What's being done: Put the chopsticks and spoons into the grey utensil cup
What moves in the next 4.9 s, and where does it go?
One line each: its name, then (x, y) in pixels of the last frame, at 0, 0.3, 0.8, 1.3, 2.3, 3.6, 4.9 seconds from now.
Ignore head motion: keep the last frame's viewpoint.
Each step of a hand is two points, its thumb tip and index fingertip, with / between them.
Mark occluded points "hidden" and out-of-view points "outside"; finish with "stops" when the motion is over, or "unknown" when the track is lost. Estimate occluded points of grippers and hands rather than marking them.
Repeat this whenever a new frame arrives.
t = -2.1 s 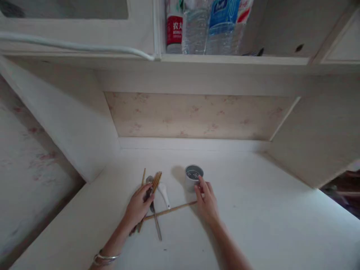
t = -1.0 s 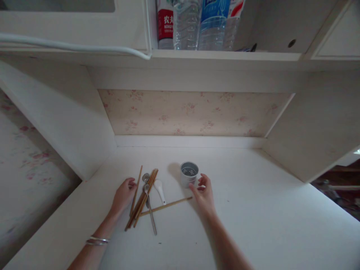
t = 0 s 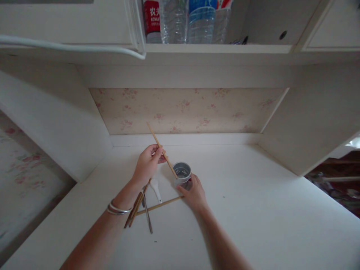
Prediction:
wooden chopstick: (163, 151) (178, 154) (181, 158) (179, 161) stops
wooden chopstick: (160, 205) (160, 205) (160, 205) (160, 205) hidden (182, 160) (178, 160)
left hand: (163, 148)/(163, 149) (179, 153)/(179, 154) (181, 162)/(182, 161) (181, 174)/(177, 163) (180, 187)/(176, 170) (181, 190)/(178, 171) (182, 189)/(179, 172)
right hand: (179, 186)/(186, 174) (179, 186)/(185, 173) (179, 187)/(185, 173) (180, 186)/(184, 173) (178, 206)/(174, 206) (182, 158)/(181, 158) (178, 165)/(177, 166)

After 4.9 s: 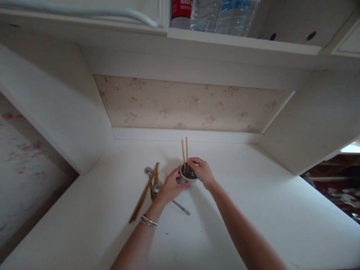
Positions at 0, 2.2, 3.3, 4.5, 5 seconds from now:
wooden chopstick: (145, 193) (181, 140) (189, 156) hidden hidden
wooden chopstick: (142, 197) (142, 197) (142, 197) (142, 200) (145, 188)
left hand: (192, 185)/(188, 167) (183, 133)/(180, 131) (190, 173)/(181, 160) (191, 188)/(179, 170) (192, 188)/(184, 171)
right hand: (188, 160)/(186, 162) (184, 181)/(192, 166) (185, 181)/(188, 165) (145, 184)/(149, 176) (147, 176)/(150, 167)

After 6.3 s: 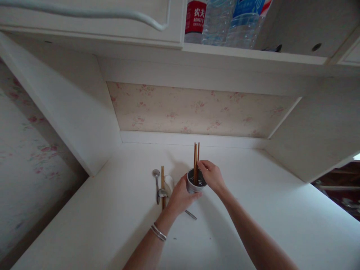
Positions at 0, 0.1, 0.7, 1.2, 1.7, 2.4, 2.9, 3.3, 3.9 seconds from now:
wooden chopstick: (163, 187) (163, 187) (163, 187) (163, 195) (163, 194) (163, 185) (159, 176) (156, 164) (194, 162)
left hand: (200, 194)/(194, 174) (201, 194)/(194, 175) (194, 197)/(194, 177) (165, 181)/(161, 185) (163, 180)/(160, 184) (162, 174)/(163, 179) (158, 167)/(158, 169) (155, 160)/(155, 162) (196, 164)/(196, 165)
right hand: (199, 161)/(195, 164) (199, 162)/(195, 163) (193, 189)/(203, 169) (194, 190)/(203, 170) (194, 190)/(203, 171) (194, 191)/(202, 171) stops

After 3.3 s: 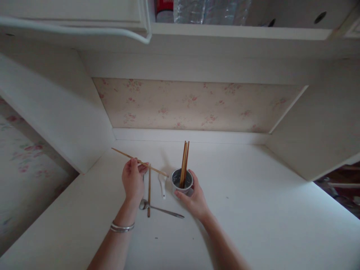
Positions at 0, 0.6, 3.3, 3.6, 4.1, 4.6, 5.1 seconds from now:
wooden chopstick: (139, 162) (181, 159) hidden (178, 161) stops
wooden chopstick: (150, 191) (150, 191) (159, 141) (196, 136) (189, 163) stops
left hand: (136, 158)/(139, 160) (182, 161)/(182, 163) unknown
right hand: (177, 191)/(189, 169) (177, 192)/(188, 169) (151, 148)/(154, 139) (189, 138)/(189, 137) (188, 167)/(186, 167) (177, 193)/(185, 171) (177, 190)/(185, 172)

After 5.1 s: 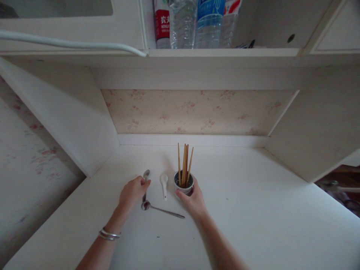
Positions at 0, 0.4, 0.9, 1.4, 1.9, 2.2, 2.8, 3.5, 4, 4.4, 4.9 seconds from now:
grey utensil cup: (184, 183) (183, 184) (182, 185) (183, 186) (182, 185) (182, 183) (175, 184) (178, 186) (178, 185) (178, 184) (188, 186)
short metal spoon: (145, 185) (142, 181) (169, 161) (178, 173) (182, 178) stops
long metal spoon: (163, 211) (163, 211) (163, 211) (163, 211) (163, 211) (163, 211) (180, 199) (211, 178) (185, 176) (191, 180) (191, 180)
left hand: (148, 181)/(144, 187) (144, 179)/(142, 184) (173, 162)/(170, 163) (180, 175)/(178, 171) (188, 194)/(179, 170) (189, 193)/(180, 172) (180, 194)/(173, 174) (184, 195)/(175, 175) (185, 196)/(177, 176) (184, 193)/(178, 175) (164, 180)/(163, 180)
right hand: (177, 192)/(184, 174) (176, 192)/(184, 174) (176, 192)/(184, 174) (176, 193)/(184, 174) (177, 193)/(183, 175) (186, 203)/(192, 187) (166, 212)/(162, 209) (209, 179)/(209, 177) (186, 178)/(185, 178) (180, 187)/(184, 174) (182, 190)/(190, 178)

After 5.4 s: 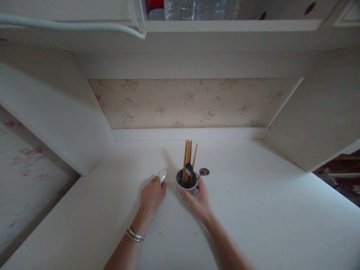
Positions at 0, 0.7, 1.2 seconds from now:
white ceramic spoon: (162, 178) (159, 166) (178, 180)
left hand: (163, 181)/(159, 184) (164, 167)/(167, 172) (177, 174)/(179, 170)

